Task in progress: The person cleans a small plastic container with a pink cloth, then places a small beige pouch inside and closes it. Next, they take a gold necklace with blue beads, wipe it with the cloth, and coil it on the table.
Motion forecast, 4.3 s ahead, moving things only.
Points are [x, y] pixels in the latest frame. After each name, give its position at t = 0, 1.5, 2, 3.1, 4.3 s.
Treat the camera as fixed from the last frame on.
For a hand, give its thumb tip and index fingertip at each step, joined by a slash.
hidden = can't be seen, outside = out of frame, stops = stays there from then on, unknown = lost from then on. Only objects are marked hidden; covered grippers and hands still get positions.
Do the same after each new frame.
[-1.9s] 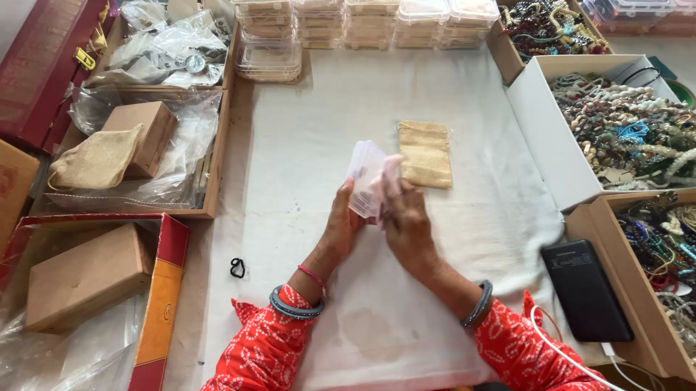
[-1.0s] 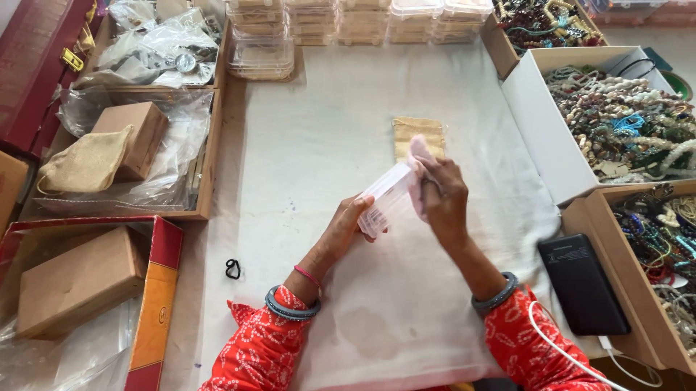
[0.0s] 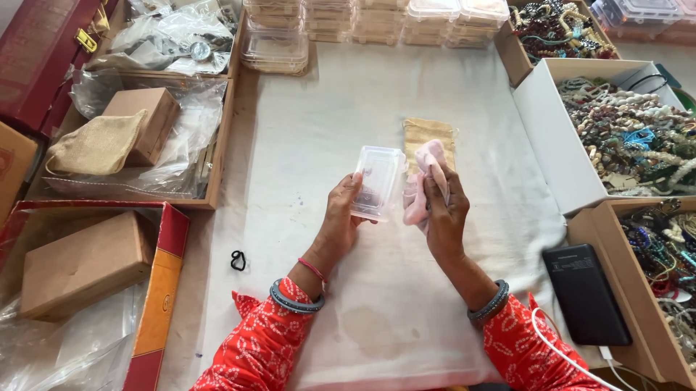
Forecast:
clear plastic hinged container: [376, 182] [379, 188] [377, 182] [330, 182] [379, 169]
pink cloth: [424, 179] [415, 172] [406, 179] [368, 207] [408, 207]
left hand: [355, 172]/[374, 175] [357, 175]/[376, 177] [362, 183]/[361, 164] [310, 164]/[318, 158] [346, 186]/[347, 144]
right hand: [430, 179]/[431, 161] [405, 202]/[412, 162] [365, 222]/[398, 175] [369, 221]/[360, 213] [409, 179]/[403, 182]

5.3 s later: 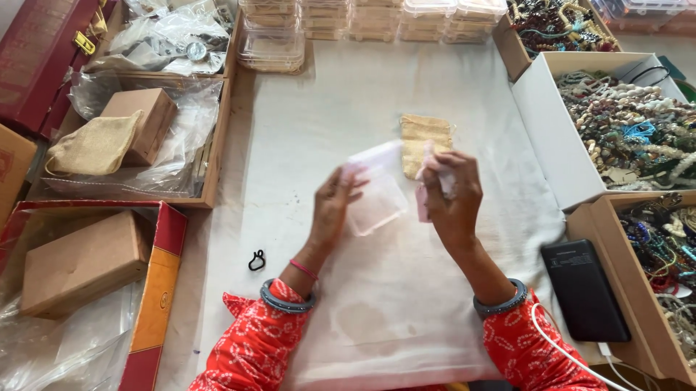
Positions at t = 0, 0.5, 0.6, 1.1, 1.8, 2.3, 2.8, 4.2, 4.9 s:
clear plastic hinged container: [374, 187] [387, 182] [382, 198] [382, 199] [382, 190] [383, 212] [385, 221] [385, 209] [393, 212]
pink cloth: [428, 182] [406, 201] [392, 190] [393, 189] [381, 236] [382, 219] [394, 194] [387, 217] [397, 207]
left hand: [348, 172]/[359, 161] [362, 185]/[388, 183] [363, 186]/[390, 188] [363, 189]/[388, 189] [372, 194]/[385, 173] [356, 187]/[382, 179] [362, 188]/[384, 187] [373, 194]/[378, 176] [378, 195]/[385, 178]
right hand: [426, 169]/[433, 160] [371, 219]/[364, 196] [390, 196]/[382, 181] [387, 194]/[383, 176] [378, 216]/[371, 196] [388, 219]/[381, 220] [401, 193]/[395, 176] [393, 212]/[391, 209] [401, 192]/[397, 180]

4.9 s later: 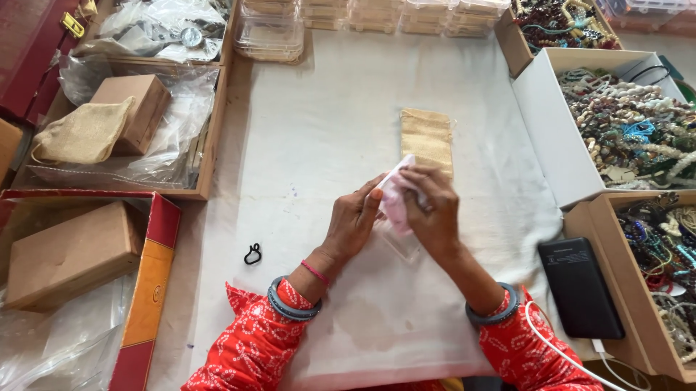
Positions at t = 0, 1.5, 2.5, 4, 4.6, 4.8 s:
clear plastic hinged container: [394, 206] [371, 187] [381, 173] [387, 178] stops
pink cloth: [398, 201] [403, 194] [374, 207] [383, 210] [387, 206] [389, 205]
left hand: [379, 189]/[386, 172] [350, 174]/[354, 154] [372, 178]/[379, 168] [376, 191]/[382, 163] stops
right hand: [402, 187]/[399, 174] [411, 175]/[409, 164] [380, 199]/[378, 183] [384, 210]/[386, 195] [374, 228]/[370, 224] [389, 194]/[395, 179]

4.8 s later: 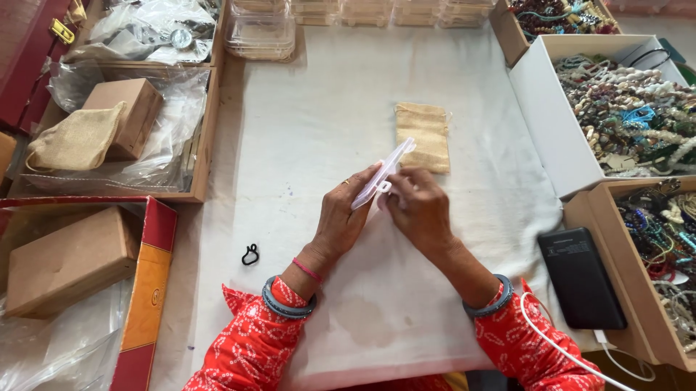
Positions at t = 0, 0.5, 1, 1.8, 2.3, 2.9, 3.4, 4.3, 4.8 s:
pink cloth: [385, 202] hidden hidden [387, 216] [374, 246] [372, 241] [384, 224] [371, 236] [369, 243]
right hand: [385, 192]/[391, 176] [373, 200]/[378, 192] [380, 202]/[393, 196] [390, 186]/[389, 167] [370, 228]/[366, 225] [374, 225]/[378, 225] [391, 191]/[389, 180] [371, 212]/[363, 207] [376, 221]/[376, 221]

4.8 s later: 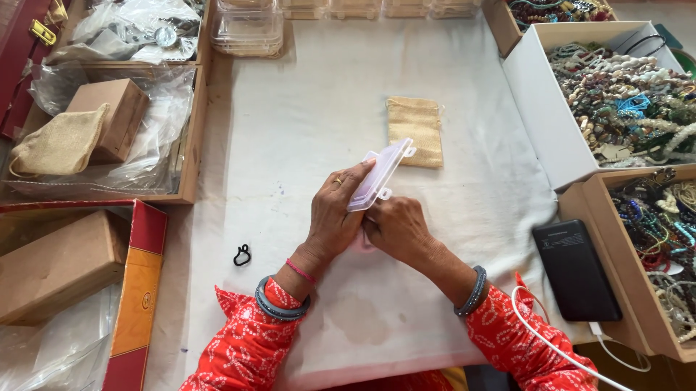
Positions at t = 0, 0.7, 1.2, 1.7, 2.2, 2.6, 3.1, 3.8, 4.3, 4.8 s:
clear plastic hinged container: [380, 177] [379, 171] [360, 174] [371, 170] [377, 172] [325, 159] [359, 176] [386, 195] [346, 163] [340, 168]
pink cloth: [364, 241] [367, 253] [385, 200] [375, 215] [367, 256] [397, 206] [389, 218] [390, 245] [395, 207] [474, 170]
left hand: [366, 191]/[371, 157] [362, 188]/[365, 158] [349, 174]/[360, 157] [362, 185]/[366, 155] [360, 184]/[365, 155] [290, 152]/[322, 141] [333, 165]/[360, 158] [364, 185]/[383, 174] [329, 162]/[348, 168] [328, 162]/[344, 171]
right hand: [370, 218]/[370, 219] [358, 226]/[352, 222] [389, 178]/[383, 167] [375, 188]/[373, 169] [358, 231]/[356, 228] [397, 179]/[389, 173] [389, 186]/[371, 174] [381, 204]/[364, 194] [411, 162]/[389, 164] [479, 131]/[484, 148]

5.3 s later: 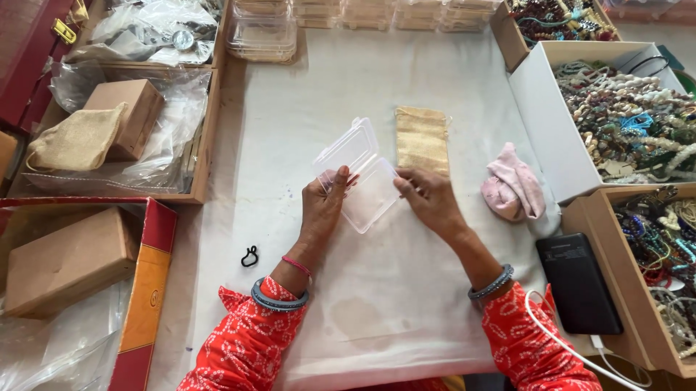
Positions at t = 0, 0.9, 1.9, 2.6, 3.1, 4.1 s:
small beige pouch: [422, 141] [422, 141] [428, 152] [378, 180] [386, 187] [386, 180]
left hand: [345, 168]/[348, 193] [360, 188]/[328, 143] [349, 182]/[338, 148] [340, 175]/[348, 163] [371, 196]/[355, 190] [396, 219]/[385, 203]
right hand: [397, 179]/[396, 173] [436, 158]/[438, 152] [452, 140]/[457, 138] [399, 167]/[399, 161] [400, 164]/[403, 147] [400, 166]/[408, 139]

